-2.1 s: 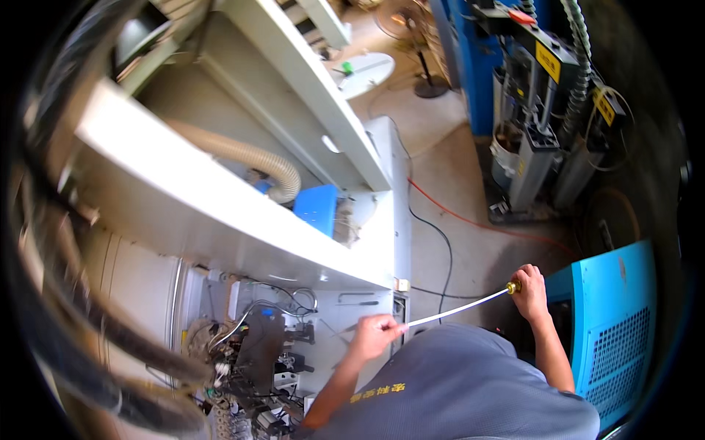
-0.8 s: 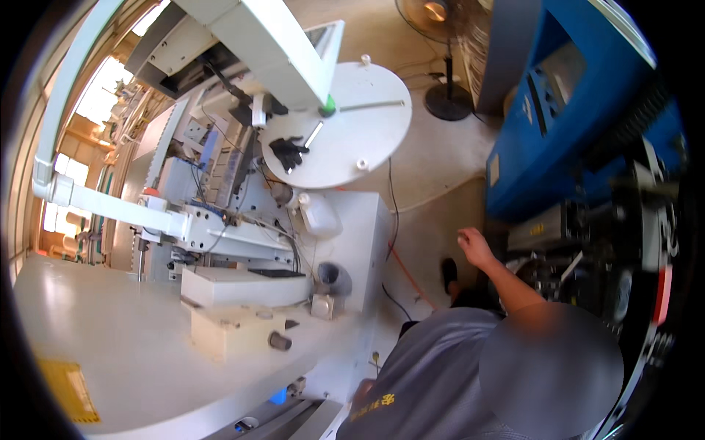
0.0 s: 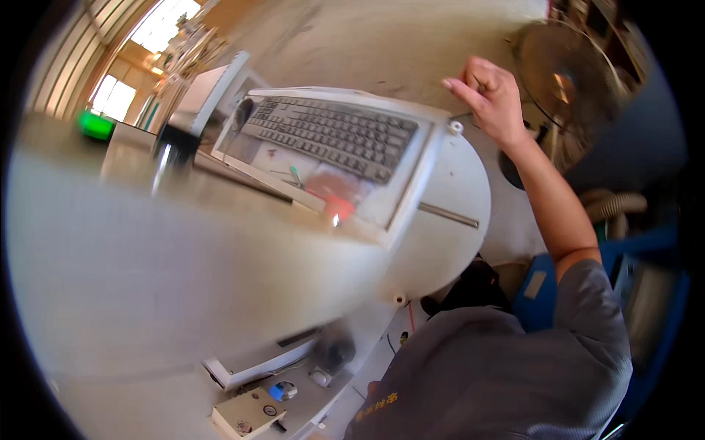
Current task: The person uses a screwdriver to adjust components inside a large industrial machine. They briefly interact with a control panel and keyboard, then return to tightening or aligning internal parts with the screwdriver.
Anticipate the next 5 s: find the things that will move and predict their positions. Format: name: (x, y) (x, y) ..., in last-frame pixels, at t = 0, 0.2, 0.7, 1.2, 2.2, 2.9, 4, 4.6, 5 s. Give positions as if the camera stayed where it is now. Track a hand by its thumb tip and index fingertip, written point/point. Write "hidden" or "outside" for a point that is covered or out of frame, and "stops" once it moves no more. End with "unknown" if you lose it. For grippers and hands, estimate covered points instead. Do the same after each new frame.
long screwdriver with yellow and black handle: (386, 356) (396, 341) (466, 350) hidden hidden (428, 364) outside outside outside
left hand: (388, 385)/(388, 386) (405, 386)/(405, 388) (472, 397)/(471, 402) (463, 373)/(464, 378) (438, 361)/(438, 368) (425, 379)/(425, 381) unknown
right hand: (449, 81)/(479, 93) (347, 43)/(353, 45) (251, 117)/(239, 125) (254, 123)/(241, 132) (264, 93)/(252, 89) (473, 318)/(455, 329) outside outside outside

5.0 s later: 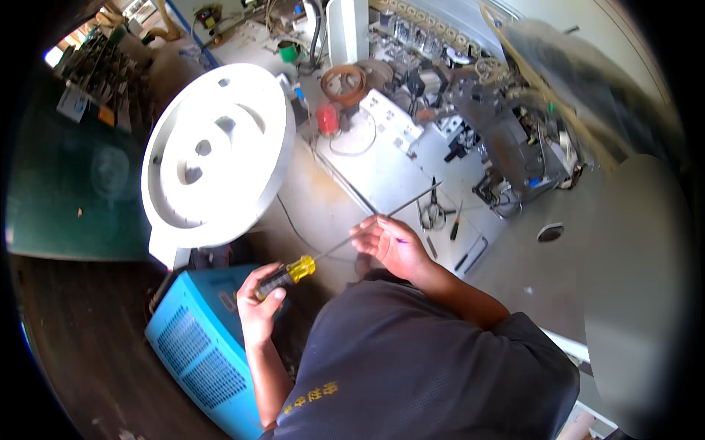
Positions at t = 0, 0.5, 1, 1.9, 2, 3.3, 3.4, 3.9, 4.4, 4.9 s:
long screwdriver with yellow and black handle: (304, 266) (342, 42) outside (514, 28) (514, 28) (477, 74) (474, 78) (472, 80) (468, 70) (508, 32)
left hand: (283, 289)/(275, 267) (329, 48)/(322, 38) outside (519, 24)/(519, 39) (520, 25)/(519, 39) (482, 85)/(477, 86) (482, 88)/(477, 88) (481, 85)/(486, 95) (455, 59)/(465, 70) (518, 36)/(515, 28)
right hand: (381, 221)/(365, 229) (413, 147)/(397, 154) (409, 264)/(410, 264) (398, 245)/(395, 249) (399, 243)/(396, 248) (467, 62)/(478, 62) (467, 66)/(479, 71) (463, 70)/(477, 76) (440, 68)/(473, 72) (431, 84)/(442, 71)

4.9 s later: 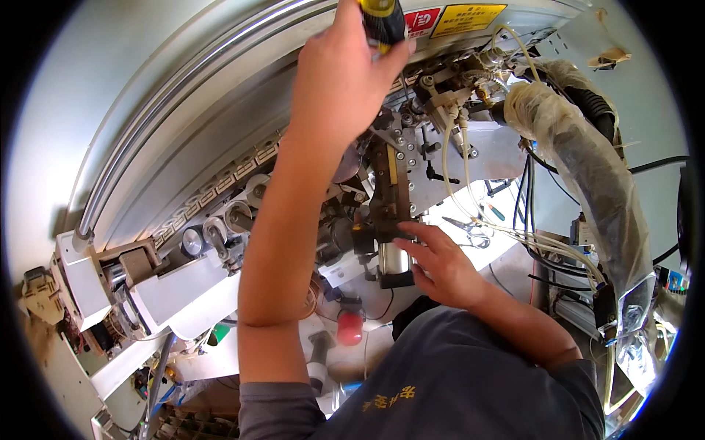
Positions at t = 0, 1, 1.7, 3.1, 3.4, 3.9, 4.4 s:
long screwdriver with yellow and black handle: (386, 38) (439, 67) (427, 74) (436, 73) (444, 80) (426, 101) (441, 153)
left hand: (423, 29)/(382, 9) (456, 74)/(442, 49) (441, 57)/(438, 41) (452, 59)/(448, 47) (450, 85)/(437, 72) (398, 125)/(468, 138) (432, 142)/(475, 133)
right hand: (417, 268)/(397, 239) (459, 67)/(471, 11) (460, 45)/outside (458, 46)/(448, 31) (468, 58)/(477, 51) (432, 86)/(440, 77) (459, 174)/(456, 148)

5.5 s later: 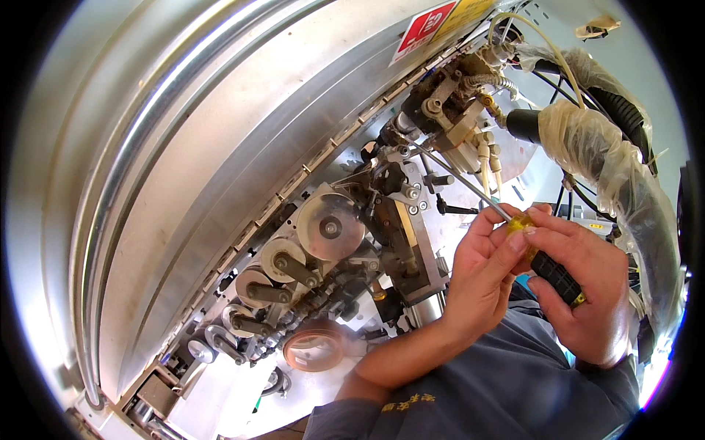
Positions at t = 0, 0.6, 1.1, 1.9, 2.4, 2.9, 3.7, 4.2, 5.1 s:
long screwdriver with yellow and black handle: (517, 225) (514, 237) (425, 224) (456, 69) (444, 88) hidden hidden hidden hidden
left hand: (511, 236)/(516, 211) (513, 245)/(512, 226) (470, 313)/(416, 240) outside/(430, 14) (466, 6)/(415, 7) (493, 98)/(450, 65) (481, 269)/(467, 247) (467, 248)/(461, 234) (350, 180)/(339, 160)
right hand: (538, 286)/(532, 236) (513, 303)/(511, 261) (426, 324)/(398, 295) (409, 313)/(383, 313) (407, 309)/(384, 311) (406, 305)/(388, 307) (389, 324)/(368, 315) (396, 327)/(381, 318) (408, 323)/(386, 322)

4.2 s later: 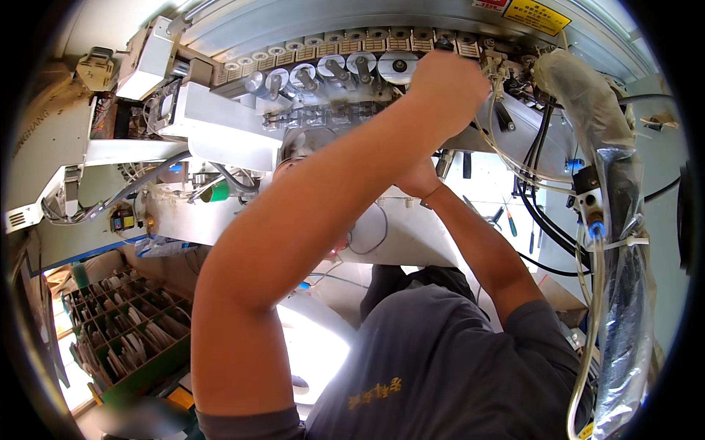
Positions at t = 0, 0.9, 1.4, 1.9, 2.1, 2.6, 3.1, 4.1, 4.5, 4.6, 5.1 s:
long screwdriver with yellow and black handle: hidden hidden (400, 34) (388, 39) (383, 42) (386, 43) (390, 41) (399, 35) (399, 41) stops
left hand: (462, 96)/(464, 92) (426, 14)/(428, 14) (380, 43)/(405, 39) (368, 50)/(392, 43) (364, 53)/(386, 45) (371, 56)/(389, 44) (395, 58)/(411, 47) (384, 39)/(396, 33) (383, 51)/(399, 42) (379, 53)/(397, 44) (385, 45)/(398, 34)
right hand: (380, 162)/(377, 146) (388, 172)/(377, 154) (384, 181)/(375, 154) (381, 184)/(376, 160) (379, 186)/(374, 161) (379, 188)/(375, 166) (381, 190)/(376, 170) (381, 179)/(376, 157) (380, 178)/(377, 156) (381, 177)/(378, 156) (385, 171)/(382, 154)

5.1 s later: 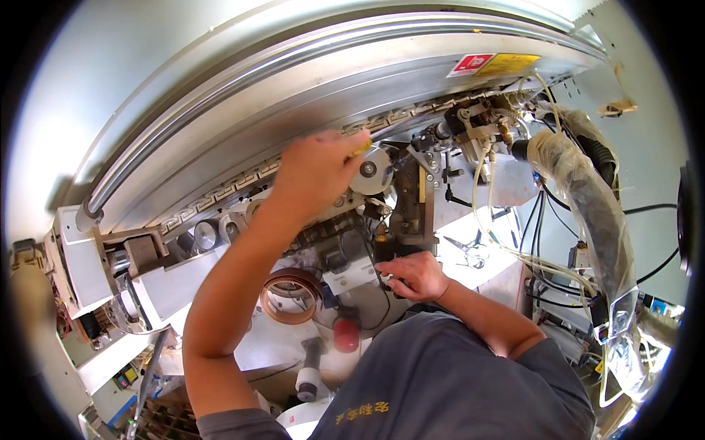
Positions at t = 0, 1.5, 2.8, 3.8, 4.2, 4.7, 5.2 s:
long screwdriver with yellow and black handle: (362, 147) hidden (359, 146) (383, 162) (388, 162) (370, 158) (348, 163)
left hand: (354, 159)/(364, 138) (373, 161)/(396, 134) (352, 169)/(362, 149) (369, 197)/(388, 163) (374, 197)/(388, 165) (351, 191)/(368, 162) (336, 181)/(353, 160)
right hand: (390, 283)/(381, 268) (389, 292)/(377, 272) (393, 303)/(380, 283) (392, 295)/(377, 274) (394, 300)/(378, 277) (395, 302)/(383, 281) (396, 304)/(385, 284)

